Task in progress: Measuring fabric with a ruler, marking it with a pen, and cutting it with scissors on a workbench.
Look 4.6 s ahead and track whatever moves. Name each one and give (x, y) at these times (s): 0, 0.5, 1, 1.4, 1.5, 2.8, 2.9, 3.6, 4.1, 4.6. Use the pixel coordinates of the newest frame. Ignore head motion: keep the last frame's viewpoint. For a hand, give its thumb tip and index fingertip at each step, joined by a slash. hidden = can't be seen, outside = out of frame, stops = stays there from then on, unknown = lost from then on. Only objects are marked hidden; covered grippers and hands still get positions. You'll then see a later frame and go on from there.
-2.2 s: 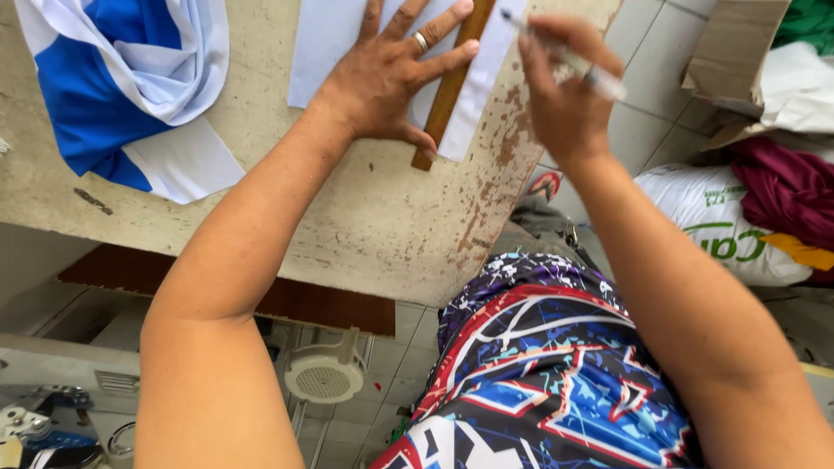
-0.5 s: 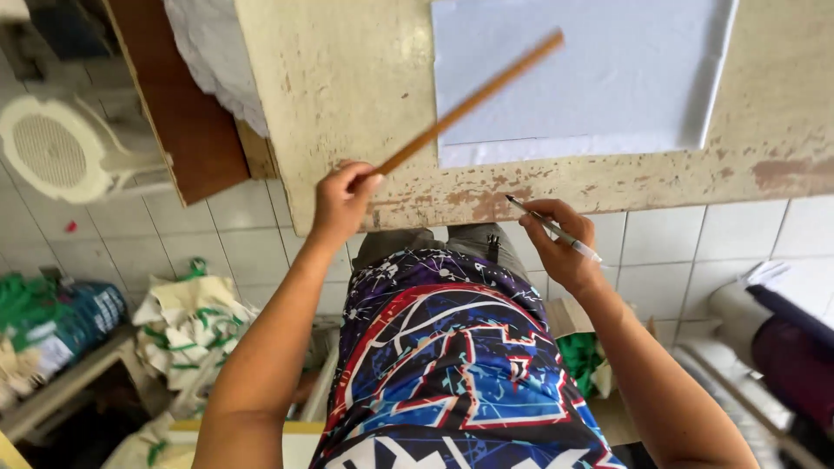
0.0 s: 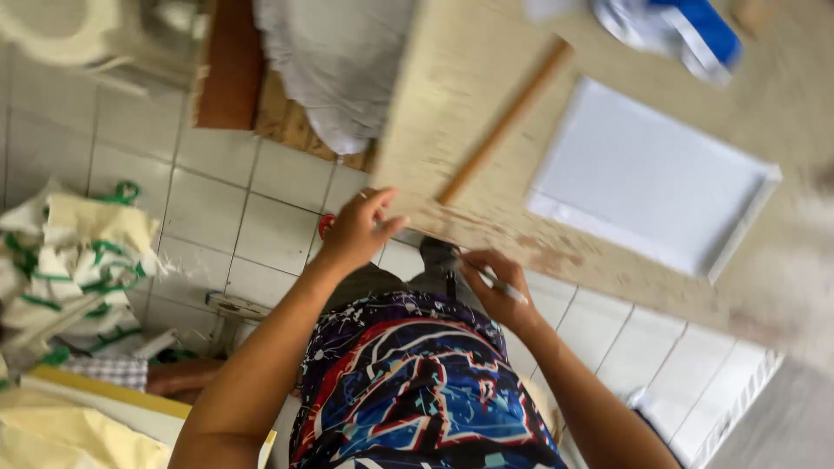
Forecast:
ballpoint pen: (493, 280) (202, 212) outside outside outside outside outside outside outside outside
left hand: (401, 221)/(390, 193) (96, 264)/(106, 252) outside/(35, 259) outside outside outside outside outside outside outside
right hand: (460, 266)/(459, 254) (171, 216)/(183, 212) outside outside outside outside outside outside outside outside

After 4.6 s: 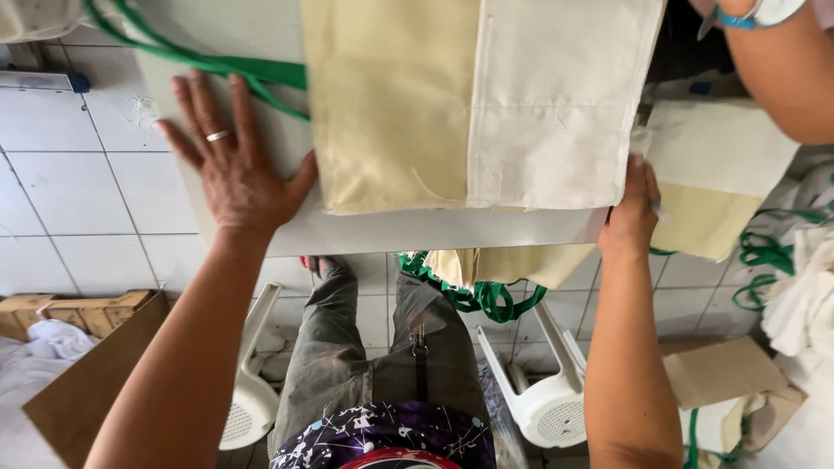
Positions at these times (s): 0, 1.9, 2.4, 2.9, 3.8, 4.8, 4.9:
ballpoint pen: (654, 198) hidden hidden hidden outside outside outside
left hand: (321, 150)/(232, 73) outside unknown

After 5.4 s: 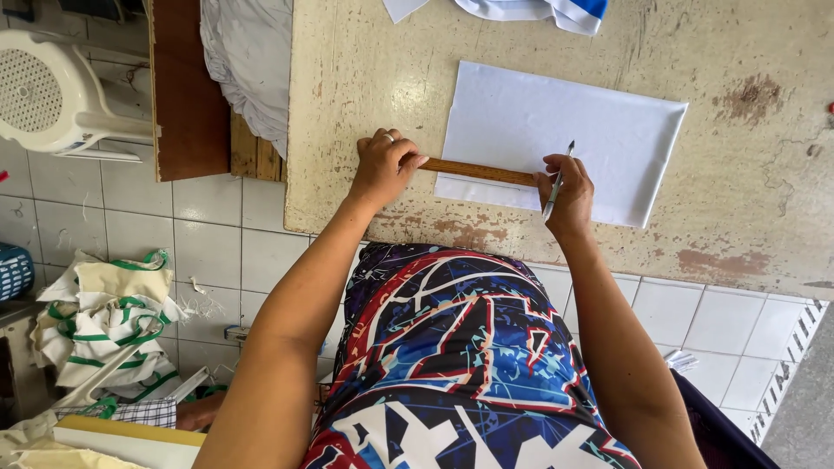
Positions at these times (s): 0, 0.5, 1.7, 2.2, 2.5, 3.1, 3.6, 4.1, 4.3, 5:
wooden ruler: (459, 168) (457, 170) (454, 164) (457, 133) (459, 132) (459, 129) (459, 130) (457, 128) (490, 97) (518, 229)
ballpoint pen: (558, 184) (582, 206) (596, 204) (602, 192) (602, 191) (596, 170) (589, 165) (598, 170) (609, 190) (541, 256)
left hand: (423, 158)/(416, 156) (422, 160)/(416, 158) (421, 150)/(416, 153) (423, 119)/(418, 122) (427, 120)/(420, 122) (429, 117)/(421, 119) (429, 118)/(420, 119) (426, 117)/(421, 120) (435, 137)/(438, 138) (530, 213)/(529, 173)
right hand: (541, 173)/(548, 161) (561, 191)/(563, 184) (575, 196)/(573, 191) (582, 180)/(580, 174) (576, 178)/(577, 178) (573, 158)/(575, 158) (565, 153)/(568, 152) (574, 159)/(573, 160) (585, 174)/(570, 179) (523, 257)/(525, 272)

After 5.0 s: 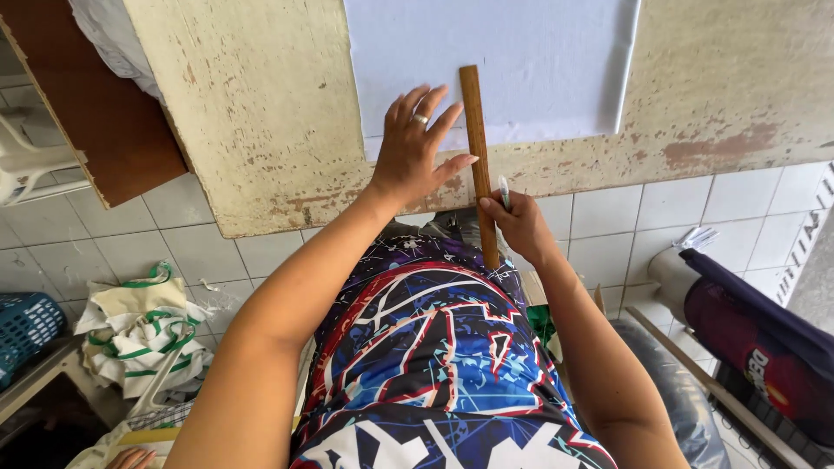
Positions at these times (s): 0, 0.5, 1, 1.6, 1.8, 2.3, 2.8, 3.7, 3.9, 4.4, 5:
wooden ruler: (480, 165) (477, 163) (476, 164) (475, 162) (474, 163) (475, 166) (381, 177) (372, 175) (367, 176) stops
ballpoint pen: (504, 195) (489, 206) (557, 90) (532, 47) (527, 44) (494, 196) (403, 218) (398, 211) (427, 192) (384, 57) (420, 146)
left hand: (472, 157)/(459, 109) (483, 160)/(478, 101) (481, 161)/(478, 100) (480, 161)/(475, 100) (479, 161)/(475, 99) (481, 162)/(475, 101) (386, 176)/(369, 110) (373, 174)/(357, 110) stops
right hand: (484, 201)/(491, 217) (480, 218)/(501, 233) (517, 83)/(517, 86) (496, 55)/(499, 60) (493, 56)/(496, 62) (483, 211)/(491, 231) (391, 232)/(395, 246) (384, 229)/(386, 237) (412, 198)/(406, 206) (357, 62)/(360, 72) (388, 131)/(387, 135)

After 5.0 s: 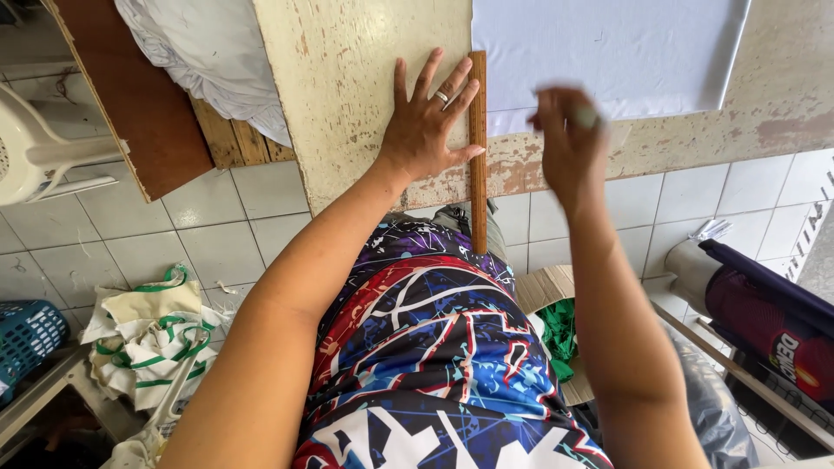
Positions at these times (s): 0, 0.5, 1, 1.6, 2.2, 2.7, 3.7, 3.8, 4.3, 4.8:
wooden ruler: (478, 152) (505, 143) (544, 65) (552, 55) (552, 55) (544, 56) (529, 59) (530, 60) (541, 53) (556, 53)
ballpoint pen: (573, 115) (539, 214) (629, 85) (647, 55) (644, 52) (655, 47) (543, 3) (542, 4) outside (664, 60)
left hand: (481, 154)/(478, 81) (483, 140)/(459, 89) (534, 102)/(488, 75) (561, 59)/(501, 55) (561, 57)/(503, 60) (558, 57)/(501, 60) (553, 58)/(501, 60) (553, 57)/(500, 59) (556, 54)/(501, 58) (560, 58)/(505, 57)
right hand: (540, 99)/(531, 105) (527, 211)/(533, 200) (629, 72)/(612, 78) (633, 50)/(637, 48) (631, 49)/(637, 47) (639, 51)/(647, 39) (522, 26)/(521, 27) (521, 25)/(521, 27) (657, 14)/(660, 9) (648, 56)/(648, 51)

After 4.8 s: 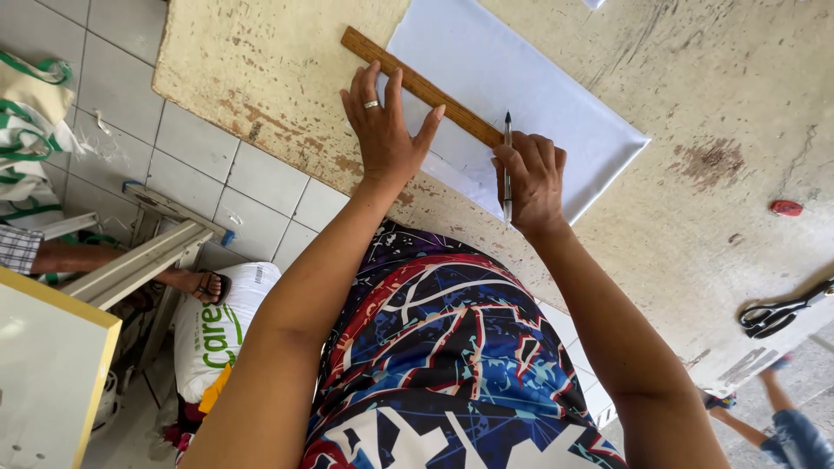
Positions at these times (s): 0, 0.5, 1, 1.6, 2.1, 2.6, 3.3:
wooden ruler: (437, 98) (439, 99) (445, 130) (473, 135) stops
ballpoint pen: (507, 168) (503, 164) (447, 243) (437, 238) (521, 177) (517, 170) (480, 229)
left hand: (441, 107)/(400, 70) (431, 123)/(399, 73) (441, 149)/(441, 91) (455, 180)/(485, 132) (450, 192)/(482, 129) stops
right hand: (499, 156)/(500, 151) (508, 157)/(501, 151) (447, 217)/(449, 222) (441, 213)/(446, 211) (508, 153)/(509, 146) (505, 145)/(507, 137) (466, 204)/(469, 199)

